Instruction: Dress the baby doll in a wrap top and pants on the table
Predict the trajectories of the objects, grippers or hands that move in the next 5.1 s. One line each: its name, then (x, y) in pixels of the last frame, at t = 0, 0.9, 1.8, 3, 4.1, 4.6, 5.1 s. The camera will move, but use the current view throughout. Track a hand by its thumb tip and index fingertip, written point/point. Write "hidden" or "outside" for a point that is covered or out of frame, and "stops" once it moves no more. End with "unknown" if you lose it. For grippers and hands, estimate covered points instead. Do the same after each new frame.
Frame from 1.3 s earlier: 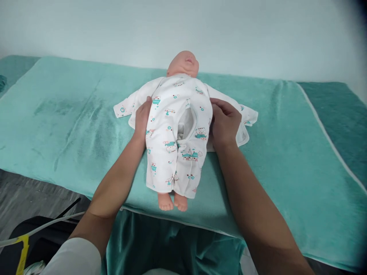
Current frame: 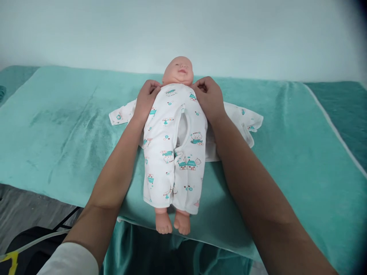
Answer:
white printed pants: (175, 145) (167, 153) (168, 162) (169, 158) (171, 168) (173, 166) (172, 164)
left hand: (161, 88)/(159, 88) (148, 200)/(150, 200) (159, 220)/(158, 213) (172, 222)/(180, 212) (180, 233)/(187, 240) (167, 231)/(183, 237) (177, 232)/(185, 231)
right hand: (189, 86)/(192, 90) (170, 208)/(165, 201) (163, 225)/(160, 229) (181, 223)/(181, 224) (192, 245)/(195, 247) (196, 231)/(203, 242) (195, 234)/(193, 243)

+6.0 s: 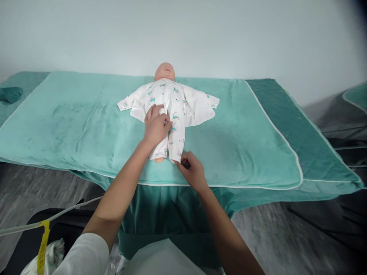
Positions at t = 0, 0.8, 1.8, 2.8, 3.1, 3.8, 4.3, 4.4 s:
left hand: (168, 123)/(168, 124) (161, 125)/(161, 127) (161, 82)/(157, 85) (153, 130)/(156, 123) (163, 131)/(162, 117) (156, 124)/(155, 126) (152, 123)/(150, 129) (151, 122)/(150, 129)
right hand: (176, 161)/(180, 163) (188, 142)/(187, 138) (172, 85)/(176, 87) (181, 132)/(177, 128) (177, 127)/(175, 123) (175, 129)/(171, 122) (178, 129)/(178, 130) (179, 131)/(178, 133)

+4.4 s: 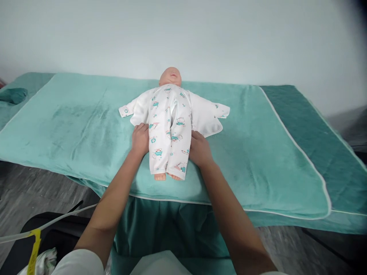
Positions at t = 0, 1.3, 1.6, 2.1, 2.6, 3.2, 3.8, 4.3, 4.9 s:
white printed wrap top: (173, 104) (172, 106) (172, 106) (172, 106) (170, 106) (171, 110) (170, 112) (166, 109) (171, 116)
left hand: (152, 130)/(151, 138) (134, 124)/(132, 119) (136, 126)/(135, 122) (138, 124)/(138, 121) (138, 120)/(137, 114) (163, 131)/(164, 114) (157, 130)/(161, 128) (157, 130)/(162, 128) (156, 111)/(160, 110)
right hand: (182, 141)/(181, 143) (186, 143)/(183, 147) (198, 135)/(195, 135) (213, 128)/(220, 127) (174, 126)/(170, 122) (174, 101)/(175, 92) (164, 85)/(166, 85) unknown

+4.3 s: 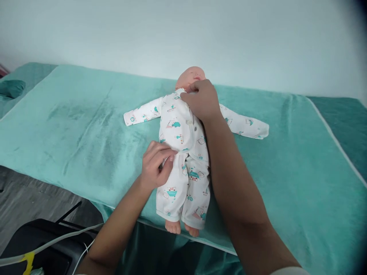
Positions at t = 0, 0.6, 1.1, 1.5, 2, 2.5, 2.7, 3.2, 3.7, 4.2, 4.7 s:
left hand: (172, 155)/(179, 155) (173, 128)/(179, 128) unknown

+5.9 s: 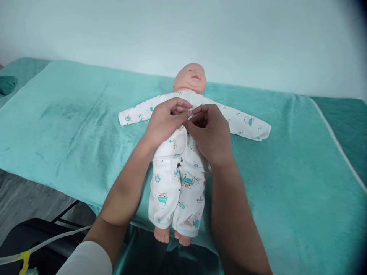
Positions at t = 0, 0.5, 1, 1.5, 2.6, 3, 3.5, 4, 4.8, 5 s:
left hand: (191, 113)/(191, 108) (188, 113)/(181, 108) (188, 113)/(182, 111) (187, 107)/(185, 108) (187, 133)/(186, 132) (186, 134)/(182, 133) (192, 134)/(188, 133) (193, 131)/(186, 129) (189, 134)/(186, 129) (193, 135)/(183, 130)
right hand: (184, 121)/(192, 115) (180, 121)/(193, 114) (181, 123)/(192, 113) (184, 125)/(192, 113) (191, 126)/(201, 138) (191, 125)/(201, 138) (190, 124)/(197, 138) (192, 121)/(194, 137) (185, 140)/(189, 132) (185, 140)/(189, 132)

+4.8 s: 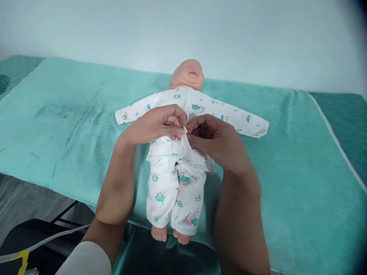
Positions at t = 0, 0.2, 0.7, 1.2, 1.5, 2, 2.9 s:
left hand: (186, 132)/(183, 127) (190, 133)/(180, 128) (191, 135)/(176, 130) (188, 143)/(180, 134) (186, 118)/(178, 120) (183, 107)/(195, 102) (178, 106)/(191, 91)
right hand: (183, 138)/(186, 130) (183, 138)/(187, 130) (185, 138)/(189, 129) (187, 131)/(191, 122) (201, 117)/(205, 117) (200, 119)/(191, 117) (190, 106)/(187, 96)

